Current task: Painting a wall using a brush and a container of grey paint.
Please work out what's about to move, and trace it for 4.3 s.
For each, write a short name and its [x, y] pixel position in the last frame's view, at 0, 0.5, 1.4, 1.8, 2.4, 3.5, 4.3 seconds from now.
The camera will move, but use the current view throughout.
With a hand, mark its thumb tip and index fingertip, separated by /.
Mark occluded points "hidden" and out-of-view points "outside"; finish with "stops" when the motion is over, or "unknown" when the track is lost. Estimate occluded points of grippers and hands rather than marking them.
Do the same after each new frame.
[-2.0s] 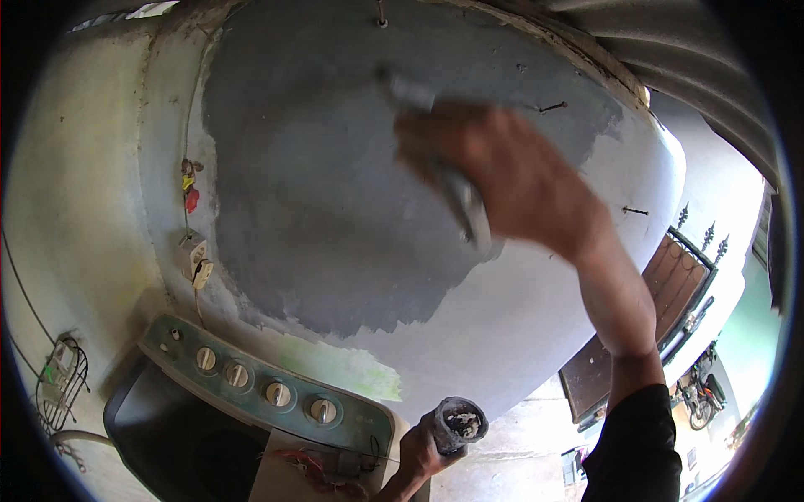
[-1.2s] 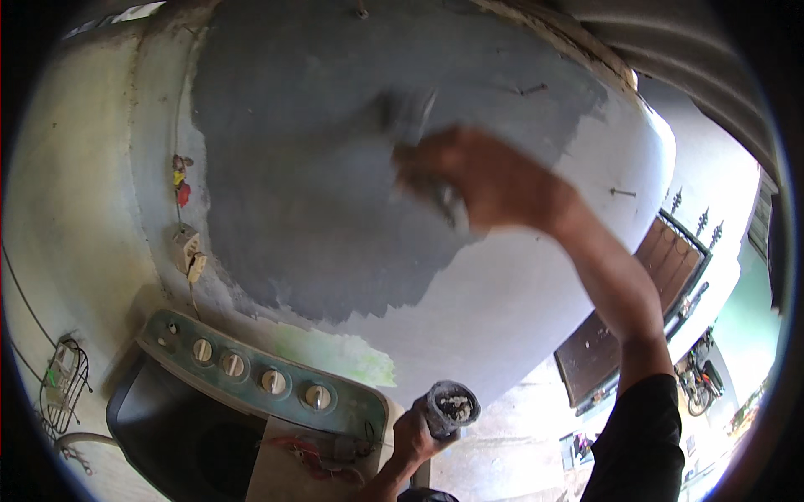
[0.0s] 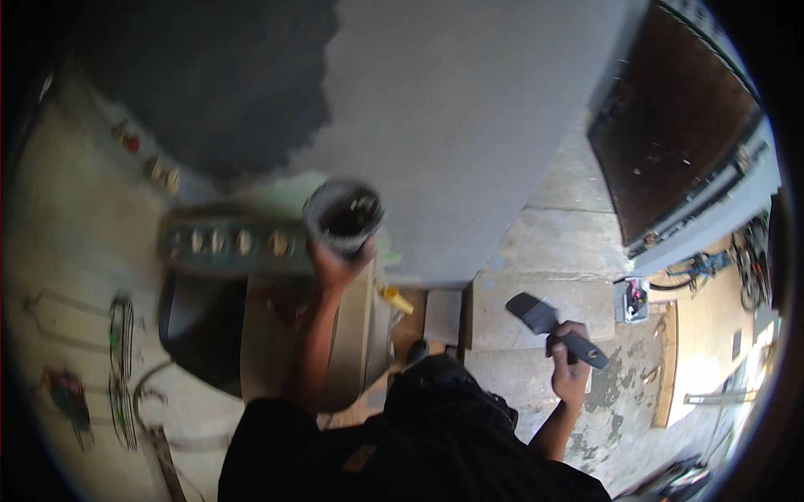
grey paintbrush: [557, 330] [527, 314] [358, 337] [274, 358] [277, 362] [325, 342] [327, 375]
small container of grey paint: [344, 217] [265, 333] [296, 356] [297, 357] [306, 367] [309, 344] [318, 348]
left hand: [372, 240]/[330, 203] [304, 340]/[265, 322] [321, 370]/[269, 351] [318, 376]/[269, 356] [320, 381]/[278, 359] [327, 371]/[281, 346] [335, 372]/[297, 337]
right hand: [552, 341]/[559, 333] [546, 328]/[539, 313] [410, 358]/[402, 341] [278, 369]/[294, 356] [277, 371]/[275, 367] [346, 347]/[350, 332] [323, 383]/[320, 370]

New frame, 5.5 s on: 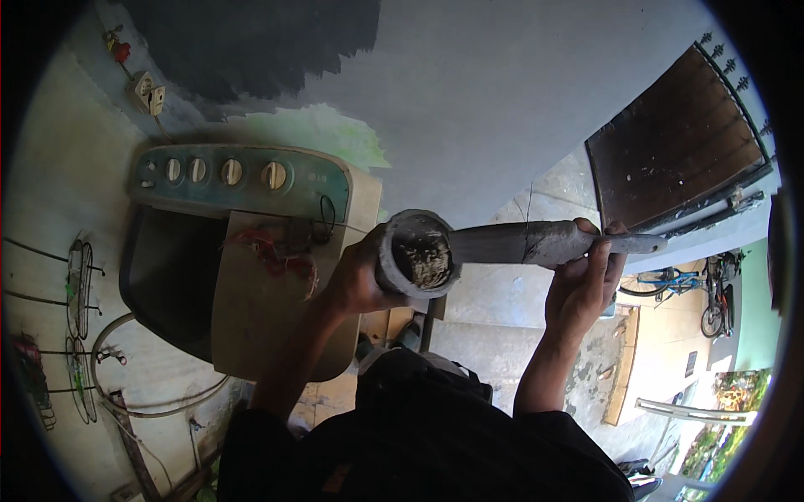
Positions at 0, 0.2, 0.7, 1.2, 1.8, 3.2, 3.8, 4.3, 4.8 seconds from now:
grey paintbrush: [557, 243] [567, 173] [455, 90] [426, 115] [418, 70] [512, 23] [483, 51] [413, 117] [434, 11]
small container of grey paint: [416, 255] [408, 254] [434, 293] [441, 301] [440, 305] [437, 304] [426, 306] [425, 302] [425, 294]
left hand: [417, 296]/[409, 229] [409, 299]/[403, 226] [424, 330]/[429, 256] [428, 337]/[436, 262] [424, 342]/[432, 263] [421, 340]/[428, 267] [413, 336]/[423, 273] [413, 333]/[425, 271] [414, 330]/[425, 260]
right hand: [608, 244]/[612, 225] [599, 185]/[613, 172] [458, 95]/[464, 85] [426, 124]/[428, 115] [413, 81]/[421, 69] [498, 36]/[504, 42] [477, 71]/[491, 74] [420, 129]/[417, 128] [430, 43]/[428, 34]

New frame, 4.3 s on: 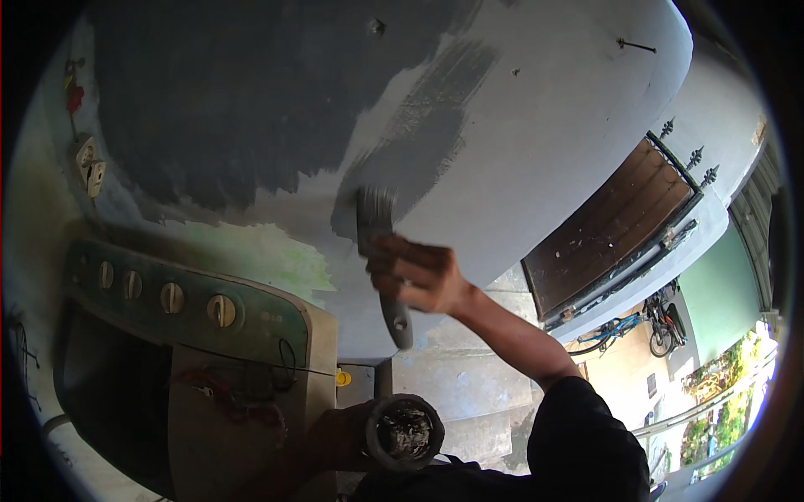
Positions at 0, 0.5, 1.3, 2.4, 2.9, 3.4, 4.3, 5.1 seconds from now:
grey paintbrush: [382, 257] [426, 142] [384, 254] [384, 310] [353, 317] [373, 288] [354, 309] [352, 277]
small container of grey paint: [401, 433] [402, 428] [388, 431] [407, 465] [433, 485] [439, 489] [441, 483] [445, 484]
left hand: [394, 464]/[395, 405] [397, 462]/[396, 396] [394, 456]/[397, 394] [393, 480]/[401, 426] [411, 493]/[430, 453] [413, 499]/[432, 456] [416, 491]/[434, 456] [415, 498]/[438, 458]
right hand: [388, 269]/[389, 271] [415, 180]/[420, 172] [391, 283]/[384, 281] [383, 331]/[383, 329] [356, 334]/[353, 331] [358, 311]/[372, 309] [353, 324]/[356, 324] [347, 294]/[353, 287]

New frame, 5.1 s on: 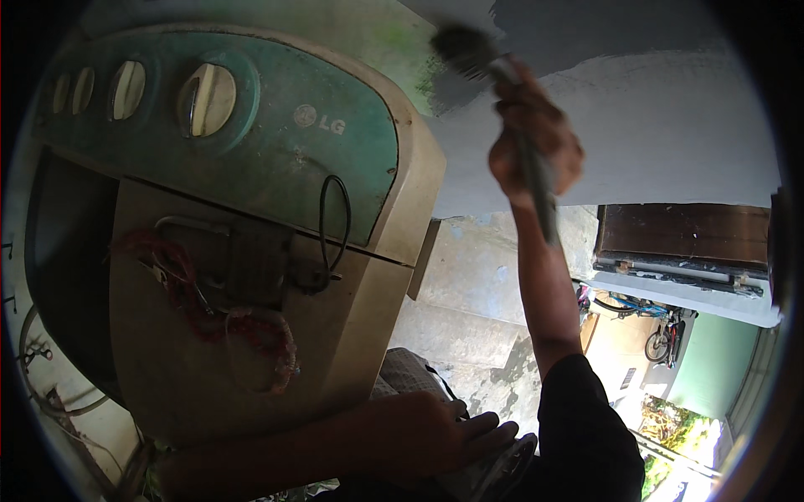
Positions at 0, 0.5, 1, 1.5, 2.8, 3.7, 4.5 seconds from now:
grey paintbrush: [509, 94] [529, 61] [500, 90] [593, 99] [442, 175] [444, 179] [466, 211]
small container of grey paint: [496, 467] [495, 465] [496, 464] [492, 463] [488, 463] [487, 459] [461, 454]
left hand: [449, 470]/[502, 427] [444, 462]/[517, 412] [440, 461]/[519, 407] [442, 475]/[504, 414] [449, 469]/[499, 416] [441, 455]/[509, 404] [423, 466]/[479, 405]
right hand: [485, 121]/[502, 113] [521, 74]/[543, 74] [504, 109]/[507, 115] [581, 140]/[612, 136] [436, 193]/[440, 189] [437, 200]/[441, 199] [465, 214]/[465, 211]

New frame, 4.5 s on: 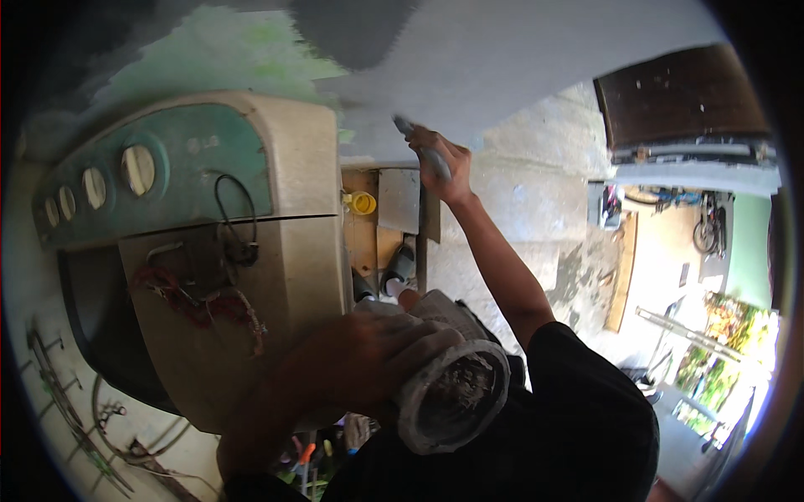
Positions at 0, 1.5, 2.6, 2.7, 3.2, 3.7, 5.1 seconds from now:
grey paintbrush: [421, 144] [533, 318] [588, 266] [594, 255] [582, 235] [605, 254] hidden
small container of grey paint: [446, 389] [426, 300] [355, 260] [341, 258] [344, 249] [420, 270] [558, 259]
left hand: [414, 406]/[451, 335] [435, 340]/[454, 278] [383, 304]/[369, 228] [374, 298]/[353, 223] [368, 286]/[349, 224] [449, 303]/[430, 232] [544, 312]/[568, 223]
right hand: [421, 148]/[419, 145] [550, 333]/[539, 328] [609, 291]/[596, 286] [612, 282]/[599, 273] [602, 258]/[583, 232] [640, 272]/[615, 264] unknown

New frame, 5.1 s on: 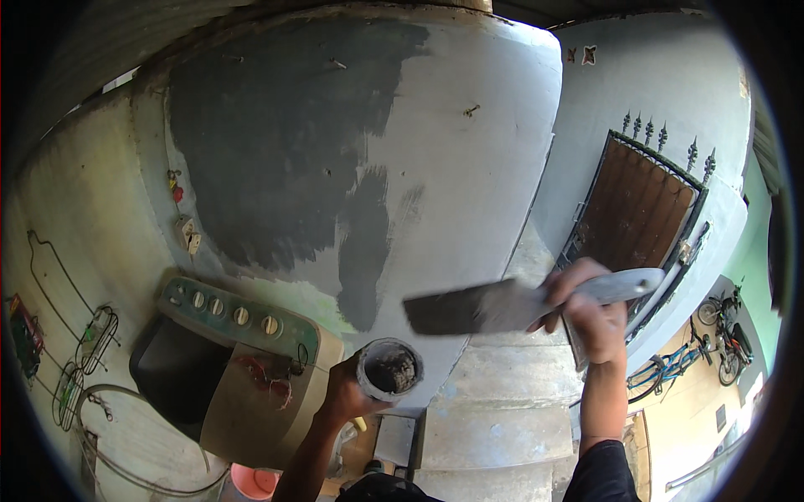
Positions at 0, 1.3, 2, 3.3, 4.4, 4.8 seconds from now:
grey paintbrush: [528, 305] [429, 267] [459, 236] [546, 10] [571, 26] [576, 30]
small container of grey paint: [388, 370] [400, 311] [391, 300] [391, 309] stops
left hand: [397, 400]/[382, 354] [409, 336]/[391, 290] [401, 329]/[386, 284] [402, 338]/[392, 294] [401, 338]/[396, 297] [401, 339]/[397, 301]
right hand: [570, 298]/[555, 297] [456, 237]/[447, 249] [475, 234]/[465, 224] [574, 3]/[562, 9] [591, 10]/[587, 21] [596, 13]/[595, 26]

